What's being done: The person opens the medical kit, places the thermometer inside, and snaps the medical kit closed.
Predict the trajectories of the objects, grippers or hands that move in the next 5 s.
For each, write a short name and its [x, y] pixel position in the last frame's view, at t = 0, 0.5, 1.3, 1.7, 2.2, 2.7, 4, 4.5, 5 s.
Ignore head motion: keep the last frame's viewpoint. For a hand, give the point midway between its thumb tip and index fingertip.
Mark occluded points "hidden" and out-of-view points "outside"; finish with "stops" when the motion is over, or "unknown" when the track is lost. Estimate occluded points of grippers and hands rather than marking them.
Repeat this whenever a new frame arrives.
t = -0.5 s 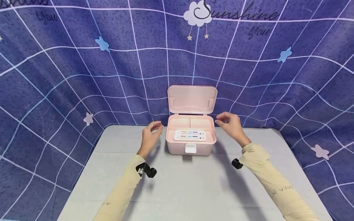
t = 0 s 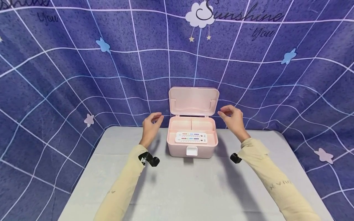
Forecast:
left hand: [159, 115] [161, 103] [166, 94] [166, 95] [165, 100] [166, 105] [165, 113] [164, 117] [165, 121]
right hand: [216, 111] [217, 99] [215, 96] [214, 97] [215, 101] [216, 107] [215, 116] [215, 119] [214, 122]

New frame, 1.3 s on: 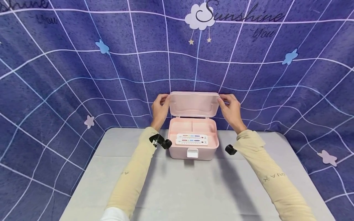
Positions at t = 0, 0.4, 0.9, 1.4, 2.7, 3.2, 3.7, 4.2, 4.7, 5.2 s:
left hand: [166, 96] [166, 97] [165, 102] [166, 107] [165, 115] [164, 119] [165, 123] [165, 126] [166, 129] [166, 133]
right hand: [215, 97] [215, 98] [216, 102] [216, 108] [215, 117] [215, 120] [215, 123] [214, 127] [214, 131] [213, 135]

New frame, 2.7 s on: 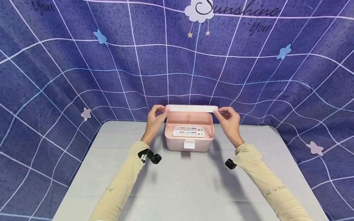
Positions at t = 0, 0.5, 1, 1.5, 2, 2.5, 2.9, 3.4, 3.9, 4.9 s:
left hand: [163, 109] [163, 113] [164, 117] [164, 120] [164, 124] [164, 127] [165, 131] [165, 133] [165, 134] [173, 144]
right hand: [213, 111] [213, 114] [212, 117] [212, 121] [211, 125] [210, 128] [210, 131] [209, 133] [208, 135] [206, 135]

